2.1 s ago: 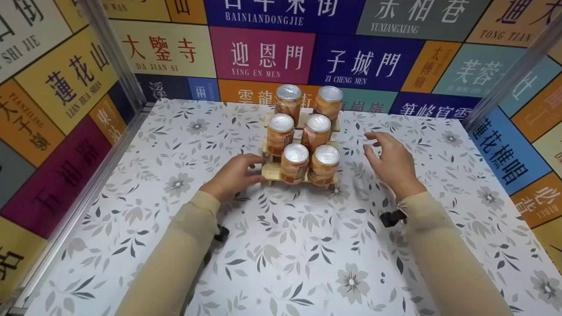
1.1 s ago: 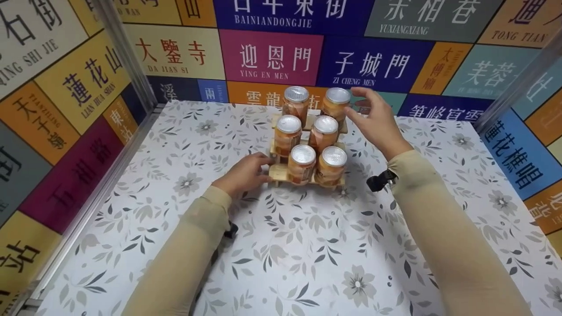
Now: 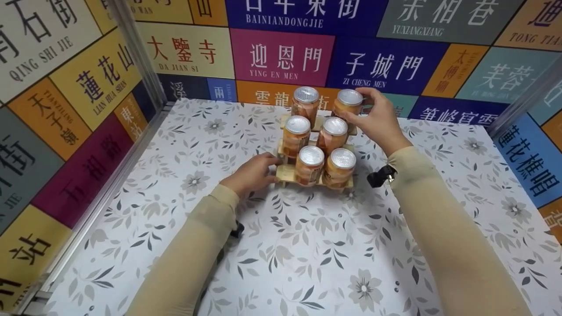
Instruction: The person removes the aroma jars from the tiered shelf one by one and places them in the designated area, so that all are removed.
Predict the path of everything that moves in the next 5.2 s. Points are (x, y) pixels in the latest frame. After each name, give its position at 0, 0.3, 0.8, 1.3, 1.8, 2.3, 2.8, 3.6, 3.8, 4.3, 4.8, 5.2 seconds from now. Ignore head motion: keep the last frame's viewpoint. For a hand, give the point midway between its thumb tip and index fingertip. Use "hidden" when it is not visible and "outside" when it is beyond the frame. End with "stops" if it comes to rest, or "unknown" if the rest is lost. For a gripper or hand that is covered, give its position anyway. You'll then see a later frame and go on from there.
orange can with silver lid: (347, 105) (353, 108) (365, 116) (382, 126) (380, 140) (377, 149) (376, 151) stops
right hand: (352, 98) (359, 101) (374, 105) (391, 116) (389, 129) (388, 138) (387, 141) (387, 139) (387, 135) (370, 123) (352, 103) (327, 98)

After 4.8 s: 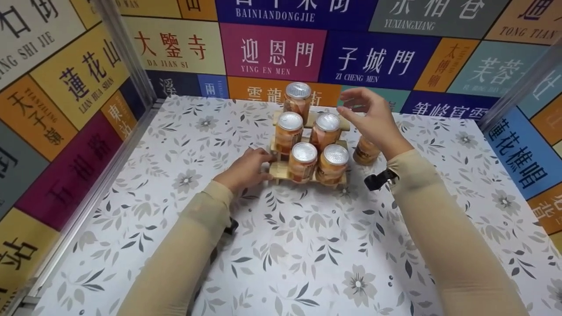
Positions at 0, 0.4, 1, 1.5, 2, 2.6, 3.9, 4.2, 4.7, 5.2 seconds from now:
orange can with silver lid: (298, 99) (298, 99) (297, 99) (298, 99) (302, 98) (319, 89) (389, 117) (404, 123) (407, 138) (398, 152)
right hand: (344, 99) (320, 93) (303, 90) (303, 93) (309, 91) (328, 80) (400, 108) (412, 113) (417, 129) (409, 141)

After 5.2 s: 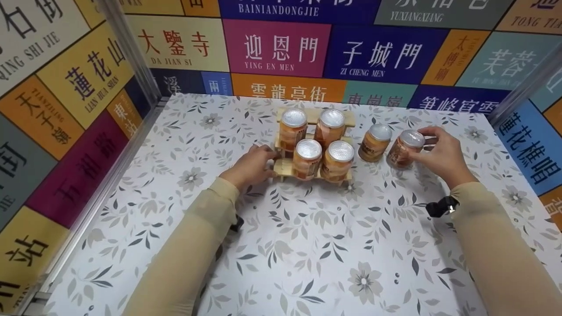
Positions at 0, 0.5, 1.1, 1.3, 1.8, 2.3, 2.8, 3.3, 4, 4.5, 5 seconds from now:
orange can with silver lid: (329, 127) (329, 127) (329, 127) (329, 127) (329, 127) (329, 127) (329, 127) (330, 127) (330, 127) (333, 124) (345, 115)
right hand: (416, 137) (414, 139) (412, 133) (407, 130) (380, 133) (359, 124) (347, 118) (338, 121) (337, 120) (342, 117) (356, 107)

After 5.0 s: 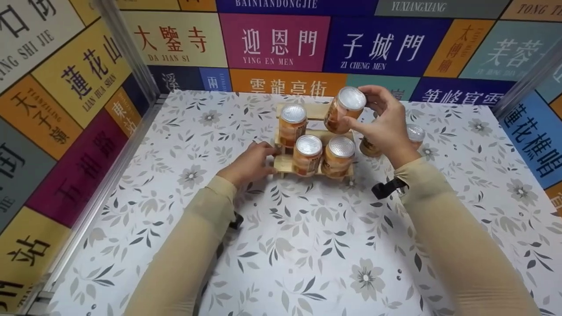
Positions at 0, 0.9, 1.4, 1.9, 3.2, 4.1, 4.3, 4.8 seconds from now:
orange can with silver lid: (345, 110) (413, 110) (442, 114) (453, 131) (435, 148) stops
right hand: (356, 102) (427, 101) (455, 104) (466, 119) (447, 133) (394, 123) (380, 120) (352, 115)

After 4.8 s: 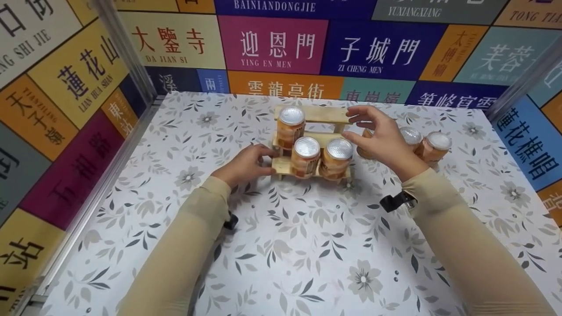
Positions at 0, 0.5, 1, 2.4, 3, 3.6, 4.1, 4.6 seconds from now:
orange can with silver lid: (290, 128) (290, 128) (290, 128) (296, 117) (335, 106) (368, 123) (375, 145) (376, 159)
right hand: (350, 117) (318, 116) (302, 114) (304, 107) (345, 96) (380, 113) (386, 136) (386, 151)

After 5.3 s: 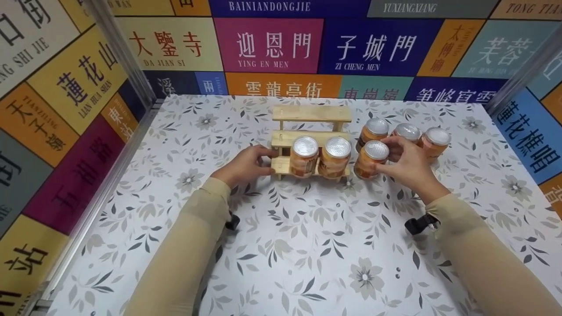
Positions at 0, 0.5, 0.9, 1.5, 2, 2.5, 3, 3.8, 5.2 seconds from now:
orange can with silver lid: (335, 158) (335, 158) (335, 158) (335, 158) (335, 158) (334, 158) (342, 162) (374, 146) (411, 157)
right hand: (381, 150) (382, 150) (385, 142) (365, 144) (347, 149) (342, 148) (352, 152) (384, 135) (421, 146)

